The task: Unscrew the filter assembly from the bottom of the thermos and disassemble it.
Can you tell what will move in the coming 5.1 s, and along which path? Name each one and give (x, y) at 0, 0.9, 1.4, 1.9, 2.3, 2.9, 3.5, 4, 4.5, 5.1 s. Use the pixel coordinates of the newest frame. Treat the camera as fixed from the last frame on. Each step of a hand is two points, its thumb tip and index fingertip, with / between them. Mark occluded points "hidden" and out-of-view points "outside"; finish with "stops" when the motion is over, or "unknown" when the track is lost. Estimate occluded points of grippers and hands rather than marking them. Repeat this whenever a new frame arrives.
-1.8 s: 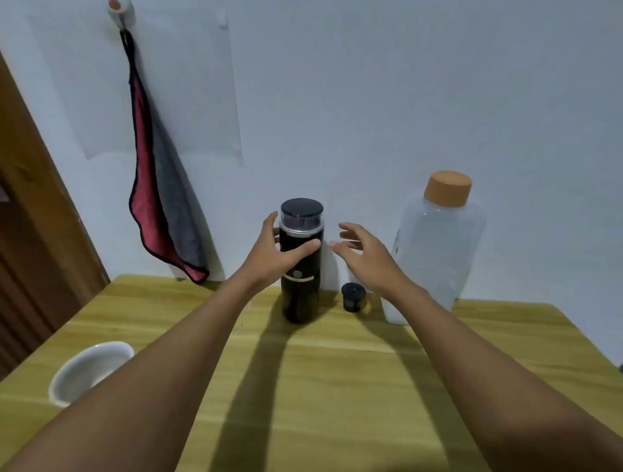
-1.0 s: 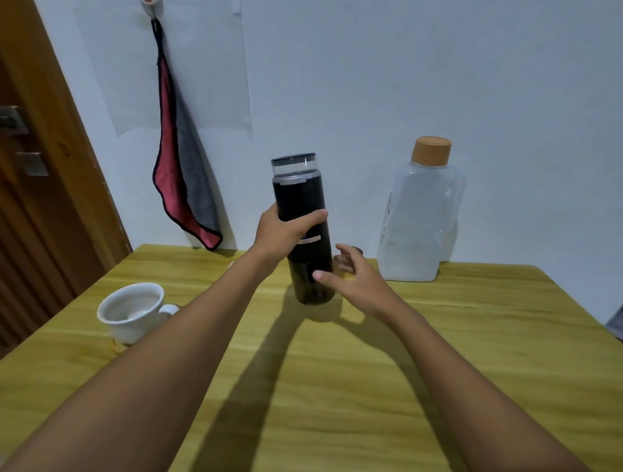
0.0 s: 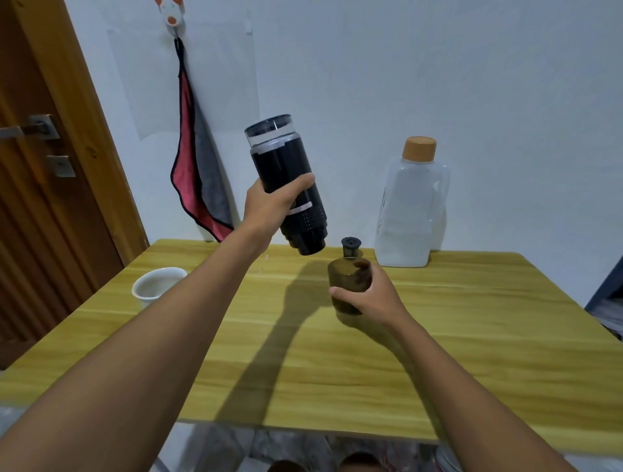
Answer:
black thermos body: (284, 175) (281, 173) (264, 173) (275, 176) (274, 177) (267, 178) (265, 178) (267, 201) (284, 261) (281, 264)
smoky translucent cup: (349, 285) (361, 296) stops
black round filter holder: (306, 232) (308, 235) (298, 229) (303, 235) (303, 234) (304, 234) (300, 238) (330, 249) (335, 249) (328, 252)
flat black thermos lid: (269, 125) (264, 125) (241, 132) (254, 132) (254, 134) (244, 137) (242, 138) (247, 152) (282, 220) (279, 228)
left hand: (311, 177)/(299, 169) (305, 177)/(306, 185) (293, 175)/(289, 181) (300, 178)/(295, 181) (299, 178)/(297, 184) (295, 178)/(294, 188) (291, 179)/(289, 188) (291, 203)/(275, 191) (303, 271)/(286, 251) (298, 273)/(263, 251)
right hand: (329, 291)/(347, 264) (313, 243)/(315, 235) (290, 248)/(316, 232) (283, 253)/(302, 227) (285, 255)/(297, 232) (288, 253)/(299, 221) (290, 245)/(296, 229) (311, 264)/(334, 228) (317, 263)/(339, 229) (310, 267)/(334, 233)

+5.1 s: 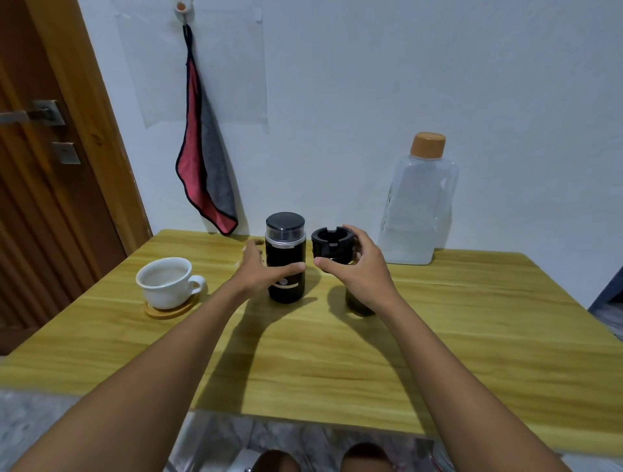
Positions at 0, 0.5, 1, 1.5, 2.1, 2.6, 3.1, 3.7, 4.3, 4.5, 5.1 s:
black round filter holder: (333, 246) (323, 254) (336, 252) (335, 261) (334, 258) (331, 259) (314, 289) (293, 320) stops
small black filter capsule: (357, 238) (357, 238) (357, 238) (357, 238) (351, 237) (352, 227) (328, 257) (296, 309) (290, 315) stops
left hand: (303, 267)/(268, 244) (318, 257)/(313, 244) (345, 263)/(344, 244) (341, 267)/(343, 252) (339, 265)/(342, 247) (338, 264)/(341, 247) (321, 294)/(322, 278) (303, 327)/(305, 303) (287, 307)/(299, 304) (281, 306)/(296, 310) (282, 308)/(295, 308)
right hand: (315, 261)/(340, 228) (302, 274)/(338, 243) (321, 280)/(352, 242) (368, 231)/(369, 224) (349, 244)/(351, 243) (344, 228)/(354, 231) (322, 251)/(325, 236) (288, 312)/(290, 292) (302, 298)/(294, 296) (301, 298)/(294, 298) (294, 295)/(295, 303)

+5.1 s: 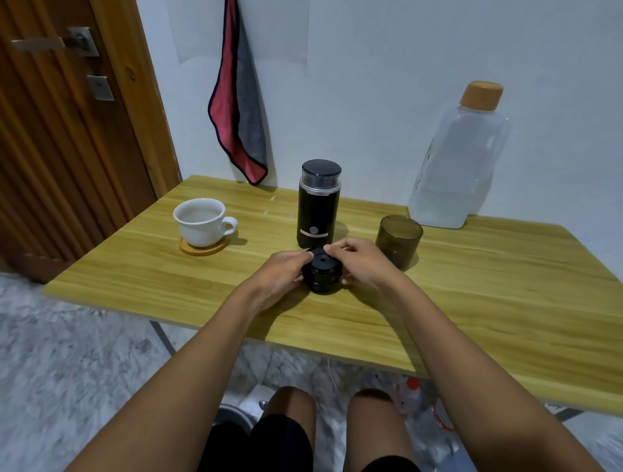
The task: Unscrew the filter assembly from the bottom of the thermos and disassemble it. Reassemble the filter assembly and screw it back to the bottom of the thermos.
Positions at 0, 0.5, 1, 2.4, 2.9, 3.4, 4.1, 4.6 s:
black thermos body: (318, 207) (318, 207) (318, 207) (307, 172) (306, 131) (304, 113) (303, 107) (302, 105)
black round filter holder: (322, 272) (322, 272) (321, 273) (343, 254) (333, 198) (339, 186) (344, 180) (345, 178)
small black filter capsule: (322, 261) (323, 262) (322, 264) (346, 241) hidden hidden hidden hidden
flat black thermos lid: (321, 167) (321, 167) (321, 167) (294, 121) (284, 79) (280, 61) (276, 56) (275, 53)
left hand: (311, 256)/(324, 256) (311, 255)/(321, 258) (312, 255)/(323, 257) (331, 183)/(311, 170) (334, 147)/(324, 143) (339, 129)/(333, 137) (340, 123)/(335, 129) (340, 121)/(331, 127)
right hand: (325, 244)/(325, 251) (329, 255)/(324, 246) (328, 245)/(323, 249) (329, 263)/(349, 231) (323, 218)/(350, 187) (360, 175)/(337, 190) (357, 181)/(350, 181) (355, 181)/(357, 185)

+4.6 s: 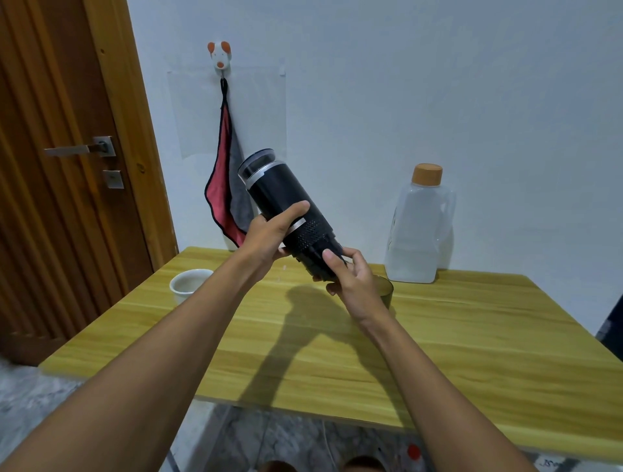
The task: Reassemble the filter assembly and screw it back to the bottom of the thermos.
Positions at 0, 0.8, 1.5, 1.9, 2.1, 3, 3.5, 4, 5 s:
black thermos body: (277, 195) (280, 192) (282, 190) (282, 190) (281, 186) (285, 193) (290, 189) (298, 198) (293, 187)
smoky translucent cup: (383, 291) (383, 291) (383, 291) (383, 291) (383, 291) (383, 291) (383, 291) (383, 291) (335, 281)
black round filter holder: (315, 248) (315, 245) (313, 242) (313, 243) (313, 240) (318, 244) (323, 244) (335, 249) (321, 240)
flat black thermos lid: (256, 161) (260, 158) (262, 155) (264, 153) (261, 151) (265, 160) (273, 154) (275, 164) (275, 146)
left hand: (308, 206)/(303, 208) (311, 202)/(309, 209) (313, 202)/(307, 206) (313, 201)/(307, 205) (312, 199)/(307, 204) (315, 203)/(310, 208) (321, 200)/(317, 205) (328, 207)/(318, 208) (320, 198)/(310, 193)
right hand: (322, 251)/(327, 252) (334, 237)/(308, 254) (333, 240)/(322, 246) (327, 239)/(321, 248) (325, 237)/(315, 249) (317, 255)/(331, 251) (337, 244)/(312, 252) (357, 243)/(335, 257) (332, 278)/(327, 259)

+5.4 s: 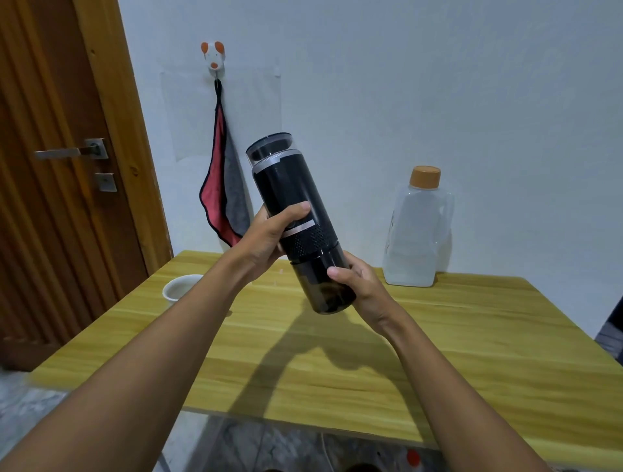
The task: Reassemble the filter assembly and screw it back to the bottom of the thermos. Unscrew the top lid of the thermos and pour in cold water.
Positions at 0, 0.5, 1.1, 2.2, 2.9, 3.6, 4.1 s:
black thermos body: (286, 191) (296, 194) (312, 210) (319, 267) (317, 262) stops
smoky translucent cup: (324, 281) (319, 284) (324, 298) (316, 327) stops
black round filter holder: (311, 245) (312, 248) (321, 265) (317, 306) stops
flat black thermos lid: (269, 144) (284, 146) (304, 157) (322, 224) (318, 224) (316, 224) (321, 215)
left hand: (311, 206)/(309, 201) (323, 210)/(313, 195) (335, 215)/(326, 204) (333, 280)/(329, 257) (336, 258)/(314, 216) (334, 263)/(317, 216) (335, 263)/(314, 206)
right hand: (326, 269)/(317, 256) (318, 273)/(315, 262) (311, 286)/(311, 270) (305, 324)/(317, 296) (313, 234)/(304, 215) (314, 238)/(309, 227) (321, 217)/(306, 204)

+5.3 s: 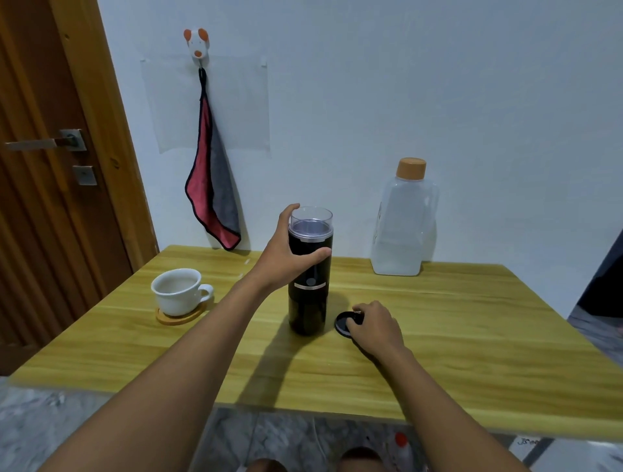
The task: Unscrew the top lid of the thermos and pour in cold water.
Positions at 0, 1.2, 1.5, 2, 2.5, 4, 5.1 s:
clear plastic water jug: (404, 226) (404, 226) (407, 227) (423, 245) (421, 291) (414, 295) (414, 295)
orange jug cap: (411, 168) (411, 168) (414, 170) (430, 173) (435, 199) (429, 204) (431, 204)
left hand: (329, 252)/(300, 204) (411, 196)/(379, 188) (420, 202)/(398, 192) (436, 213)/(407, 196) (438, 250)/(406, 222) (429, 253)/(402, 225) (429, 254)/(404, 224)
right hand: (349, 317)/(354, 305) (432, 192)/(428, 198) (434, 187)/(421, 204) (456, 193)/(441, 219) (463, 223)/(440, 245) (422, 210)/(414, 193) (422, 217)/(418, 192)

